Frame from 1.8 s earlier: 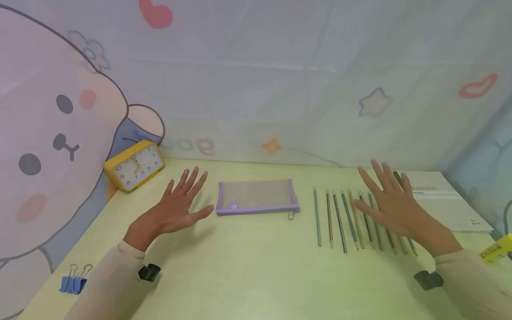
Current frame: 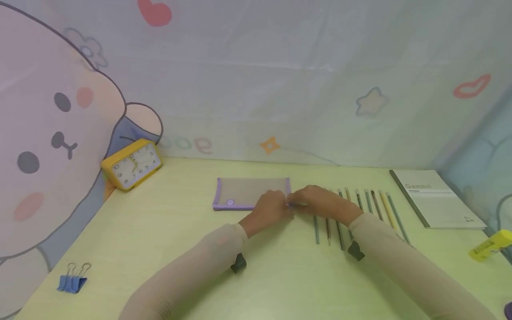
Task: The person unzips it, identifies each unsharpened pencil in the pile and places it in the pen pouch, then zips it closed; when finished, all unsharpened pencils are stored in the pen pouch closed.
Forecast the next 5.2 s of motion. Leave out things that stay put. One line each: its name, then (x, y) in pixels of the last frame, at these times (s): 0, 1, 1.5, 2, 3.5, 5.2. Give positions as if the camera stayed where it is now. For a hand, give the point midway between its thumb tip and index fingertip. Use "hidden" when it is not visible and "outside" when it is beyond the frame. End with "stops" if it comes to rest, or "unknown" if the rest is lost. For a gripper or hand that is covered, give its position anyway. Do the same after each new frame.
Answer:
purple-trimmed mesh pen pouch: (251, 194) (238, 197) (263, 194) (268, 190) (262, 206) (262, 200)
left hand: (281, 209) (278, 197) (258, 193) (216, 182) (255, 197) (254, 191)
right hand: (286, 204) (288, 198) (298, 195) (308, 189) (298, 191) unknown

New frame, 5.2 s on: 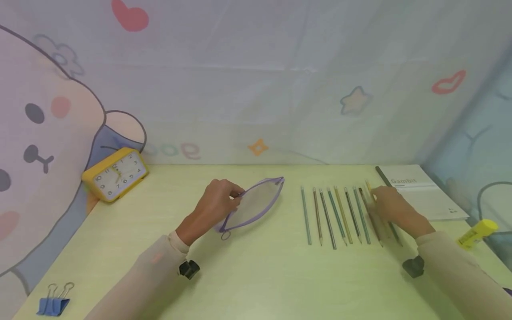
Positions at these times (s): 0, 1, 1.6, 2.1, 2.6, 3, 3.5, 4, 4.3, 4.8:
gray-teal unsharpened pencil: (362, 215) (362, 215) (362, 215) (362, 215) (359, 218) (360, 217) (333, 190) (276, 206) (261, 199) hidden

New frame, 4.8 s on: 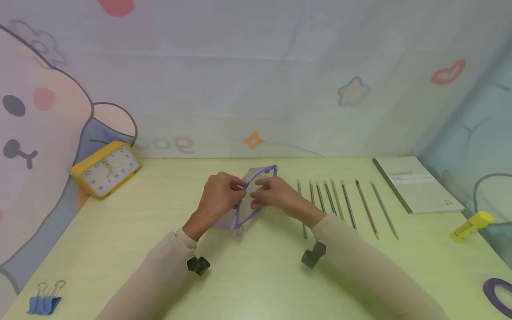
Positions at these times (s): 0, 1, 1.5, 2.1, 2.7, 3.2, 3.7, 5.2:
tan-gold unsharpened pencil: (337, 201) (338, 213) (337, 212) (333, 198) (263, 202) (245, 199) hidden hidden
dark striped unsharpened pencil: (321, 199) (321, 199) (321, 199) (321, 199) (321, 199) (321, 199) (321, 199) (319, 212)
right hand: (253, 187) (331, 195) (331, 201) (325, 195) (261, 193) (247, 192) (251, 190) (313, 204)

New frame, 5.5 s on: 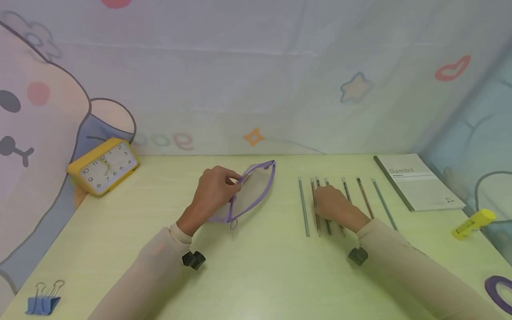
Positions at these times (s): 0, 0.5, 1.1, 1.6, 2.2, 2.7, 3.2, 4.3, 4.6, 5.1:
dark striped unsharpened pencil: (324, 210) (300, 186) (251, 190) (245, 185) hidden hidden hidden hidden hidden hidden
light blue unsharpened pencil: (304, 206) (304, 206) (304, 206) (304, 206) (304, 206) (303, 209) (300, 202) (240, 192) (241, 185) hidden
right hand: (316, 202) (293, 177) (244, 186) (242, 186) (288, 180) (295, 198) (292, 196) (240, 190) (242, 191) (234, 220)

